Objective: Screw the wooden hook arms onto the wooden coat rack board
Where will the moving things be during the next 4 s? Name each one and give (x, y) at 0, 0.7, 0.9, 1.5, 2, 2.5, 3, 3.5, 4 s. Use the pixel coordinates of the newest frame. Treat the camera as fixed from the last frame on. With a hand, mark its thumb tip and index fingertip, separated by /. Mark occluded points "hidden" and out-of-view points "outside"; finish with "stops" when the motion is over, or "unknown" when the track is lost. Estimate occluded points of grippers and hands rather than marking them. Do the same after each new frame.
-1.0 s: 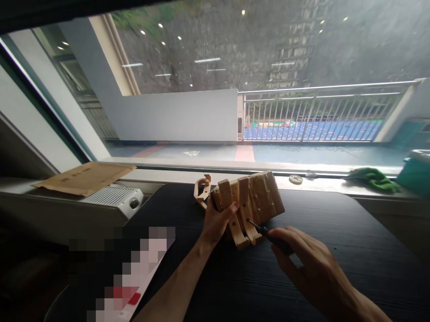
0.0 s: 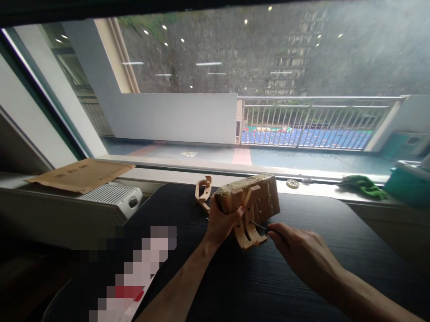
tape-wrapped rack board with attached hooks: (249, 202) (253, 206) (270, 229) (273, 228) (274, 227) (276, 222) (275, 225) (264, 253) (264, 253)
black-handled screwdriver: (272, 233) (272, 231) (296, 213) (262, 237) (270, 246) (280, 247) (297, 200) (309, 217) (300, 228)
left hand: (244, 207)/(227, 194) (240, 202)/(228, 195) (241, 201)/(241, 205) (253, 249)/(249, 219) (247, 244)/(244, 216) (258, 254)/(251, 225) (249, 237)/(243, 222) (199, 192)/(200, 190) (206, 202)/(205, 201)
right hand: (272, 232)/(269, 232) (277, 223)/(276, 245) (300, 222)/(289, 222) (257, 244)/(252, 239) (267, 247)/(265, 250) (271, 250)/(271, 252) (292, 201)/(288, 200) (299, 221)/(294, 225) (292, 231)/(288, 231)

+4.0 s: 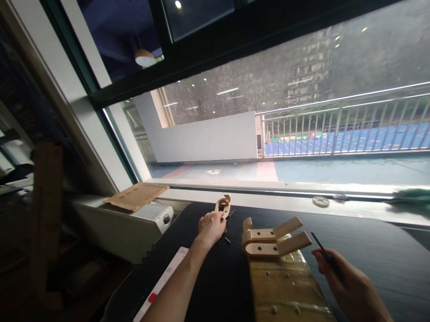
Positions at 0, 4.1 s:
black-handled screwdriver: (327, 256) outside
curved wooden hook arm: (222, 209) (269, 302)
right hand: (316, 259)/(314, 259) (311, 307)/(311, 297)

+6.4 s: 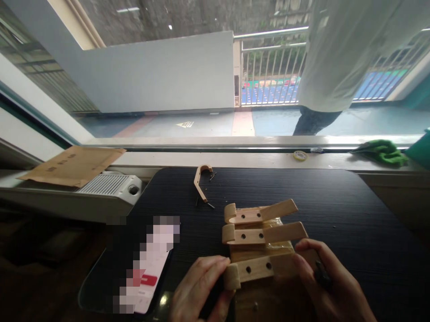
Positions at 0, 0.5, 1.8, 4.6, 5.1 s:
black-handled screwdriver: (322, 274) (321, 276) (308, 270) hidden (306, 262)
curved wooden hook arm: (259, 267) (258, 267) (258, 267) (257, 264) (258, 258)
left hand: (228, 289)/(232, 269) (224, 286)/(229, 263) (197, 235)/(202, 228) (232, 277)/(232, 255) (190, 211)/(189, 208)

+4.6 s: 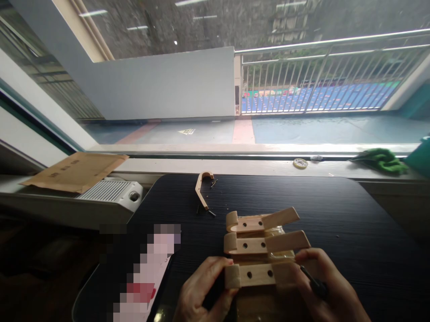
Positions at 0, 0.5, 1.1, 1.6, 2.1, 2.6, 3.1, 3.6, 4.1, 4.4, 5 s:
black-handled screwdriver: hidden (310, 273) (308, 273) (306, 273) (303, 274) (306, 275) (305, 275) (323, 305) (289, 287) (288, 288) (274, 280)
curved wooden hook arm: (260, 275) (260, 270) (259, 272) (261, 272) (266, 276) (267, 275) (265, 275) (264, 279) (262, 284) stops
small dark screw: (199, 209) hidden hidden (255, 297) hidden hidden hidden hidden hidden hidden hidden
left hand: (234, 289)/(234, 265) (191, 219)/(190, 215) (193, 213)/(194, 216) (240, 281)/(248, 289) (250, 276)/(261, 294) (256, 275)/(263, 290) (253, 277)/(262, 290) (243, 278)/(267, 267) stops

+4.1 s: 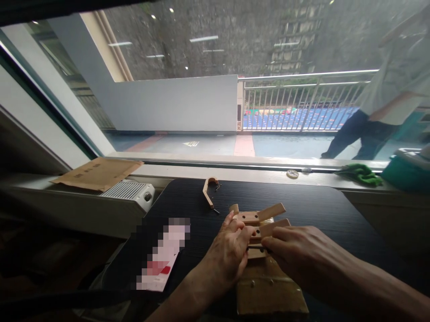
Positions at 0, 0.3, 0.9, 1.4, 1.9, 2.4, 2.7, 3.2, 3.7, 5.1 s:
black-handled screwdriver: (274, 250) (274, 249) (264, 243) (258, 242) (256, 240) (257, 244) (255, 245) (254, 240) (254, 242) (250, 238)
left hand: (241, 249)/(259, 238) (241, 250)/(258, 239) (242, 251)/(258, 239) (242, 251)/(259, 238) (246, 250)/(259, 237) (246, 253)/(261, 237) (232, 264)/(237, 243) (240, 259)/(241, 237) (246, 255)/(248, 238) (234, 256)/(241, 233)
right hand: (276, 250)/(269, 258) (275, 252)/(266, 258) (265, 250)/(258, 257) (261, 246)/(259, 255) (264, 245)/(264, 253) (256, 246)/(259, 262) (259, 245)/(259, 255) (262, 243)/(261, 250) (260, 242)/(261, 252) (258, 240)/(261, 248)

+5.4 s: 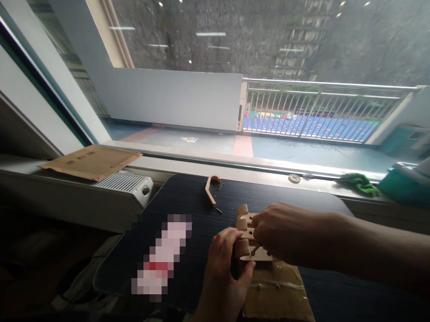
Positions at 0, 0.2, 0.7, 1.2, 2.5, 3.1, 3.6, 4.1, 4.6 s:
left hand: (240, 258)/(243, 234) (238, 255)/(240, 235) (238, 256)/(243, 240) (243, 257)/(244, 236) (247, 261)/(249, 240) (247, 259)/(248, 240) (246, 259)/(249, 241) (246, 259)/(249, 241) (238, 259)/(241, 240)
right hand: (273, 245)/(276, 253) (273, 245)/(274, 251) (272, 242)/(273, 250) (269, 245)/(268, 253) (274, 246)/(275, 255) (274, 246)/(275, 255) (272, 246)/(274, 255) (271, 247)/(273, 255) (284, 245)/(284, 252)

